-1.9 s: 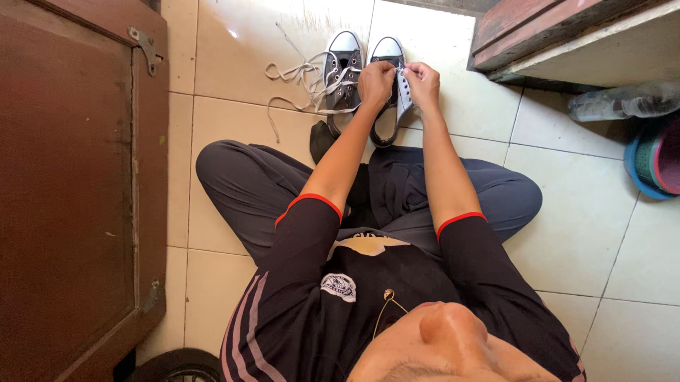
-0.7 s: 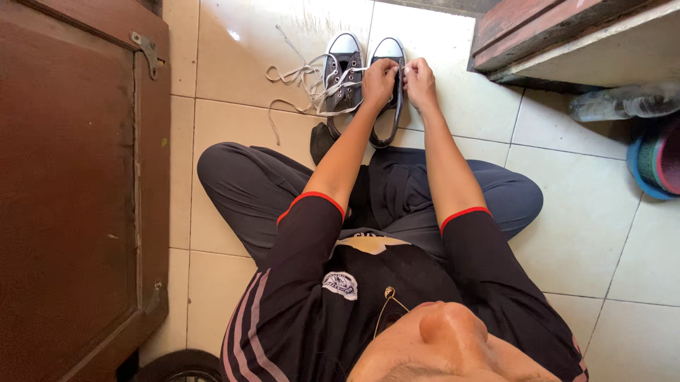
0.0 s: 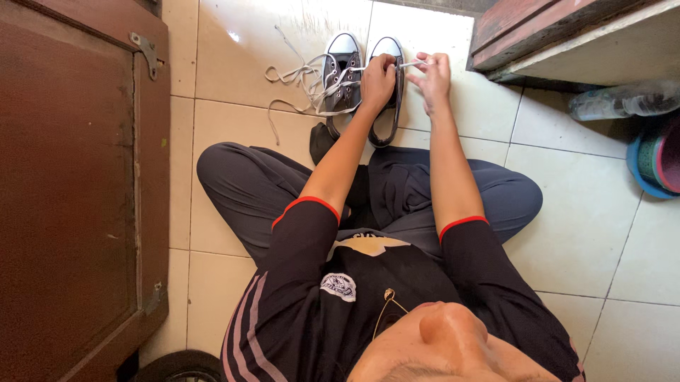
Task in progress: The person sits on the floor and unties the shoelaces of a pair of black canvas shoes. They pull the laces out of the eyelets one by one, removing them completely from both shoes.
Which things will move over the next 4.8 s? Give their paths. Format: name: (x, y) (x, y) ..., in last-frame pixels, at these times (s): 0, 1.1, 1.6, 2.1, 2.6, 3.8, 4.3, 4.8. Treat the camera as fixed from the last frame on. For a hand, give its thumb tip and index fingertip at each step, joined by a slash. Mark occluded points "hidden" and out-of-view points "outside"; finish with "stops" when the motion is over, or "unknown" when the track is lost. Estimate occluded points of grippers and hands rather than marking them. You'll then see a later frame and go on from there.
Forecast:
white shoelace: (356, 72) (407, 68) (390, 69) (388, 72) stops
left hand: (391, 64)/(392, 61) (357, 85)/(354, 76) (352, 68)/(347, 69) (322, 78)/(320, 76) (374, 76)/(370, 74) (372, 73)/(369, 74) (363, 75)/(363, 71) (358, 68)/(360, 67)
right hand: (431, 59)/(427, 59) (600, 50)/(590, 44) (422, 73)/(423, 76) (444, 74)/(445, 77) (400, 70)/(403, 78) (403, 79)/(404, 85) (412, 82)/(408, 82) (429, 82)/(428, 70)

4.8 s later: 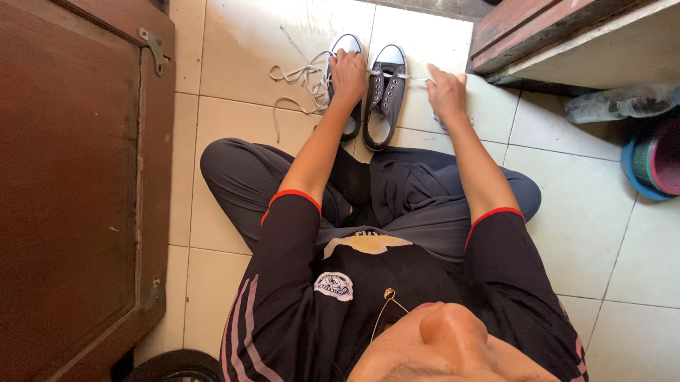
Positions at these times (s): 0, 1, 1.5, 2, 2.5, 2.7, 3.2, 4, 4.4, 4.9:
white shoelace: (389, 74) (411, 74) (382, 74) (386, 73) (381, 73) (378, 73) (377, 73) (386, 74) (378, 71) (349, 71)
left hand: (359, 67)/(362, 65) (370, 84)/(373, 75) (370, 86)/(372, 78) (371, 86)/(373, 78) (371, 88)/(374, 80) (372, 87)/(374, 79) (372, 79)/(378, 81) (372, 74)/(372, 77) (353, 54)/(353, 58) (256, 45)/(268, 46)
right hand: (429, 81)/(428, 70) (651, 35)/(642, 32) (404, 65)/(400, 50) (411, 86)/(397, 80) (388, 80)/(390, 79) (381, 78)/(384, 78) (383, 78)/(385, 78) (392, 85)/(397, 75) (378, 112)/(389, 90) (390, 102)/(396, 91)

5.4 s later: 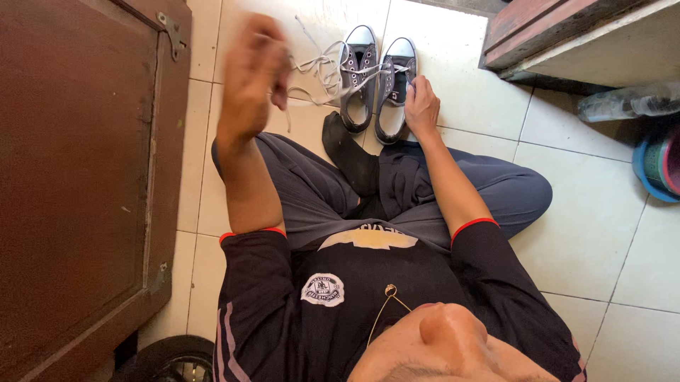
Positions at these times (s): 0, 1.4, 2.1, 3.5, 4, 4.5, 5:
white shoelace: (356, 82) (365, 79) (367, 80) (354, 95) (354, 96) (394, 76) (413, 72)
left hand: (273, 42)/(285, 51) (360, 22)/(350, 33) (363, 17)/(371, 18) (403, 73)/(400, 75) (403, 73)/(400, 75) (394, 79)/(390, 70) (396, 108)/(387, 96)
right hand: (410, 86)/(415, 84) (418, 88)/(420, 90) (416, 88)/(418, 89) (412, 84)/(411, 75) (412, 74)/(410, 73) (433, 62)/(432, 64) (613, 21)/(604, 21)

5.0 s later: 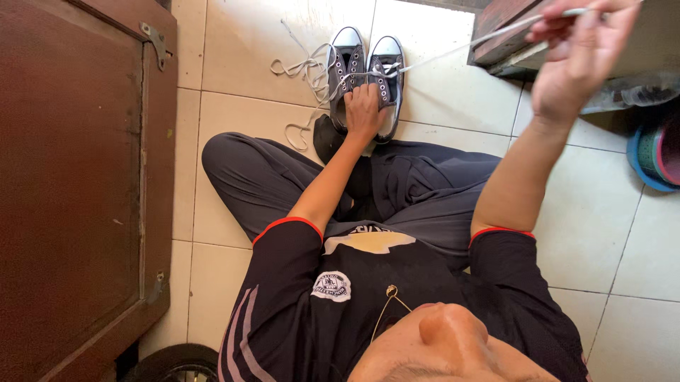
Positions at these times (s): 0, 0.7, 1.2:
left hand: (386, 106)/(377, 95) (384, 89)/(378, 78) (374, 78)/(372, 75)
right hand: (593, 12)/(585, 13) (458, 38)/(457, 37) (404, 85)/(409, 81)

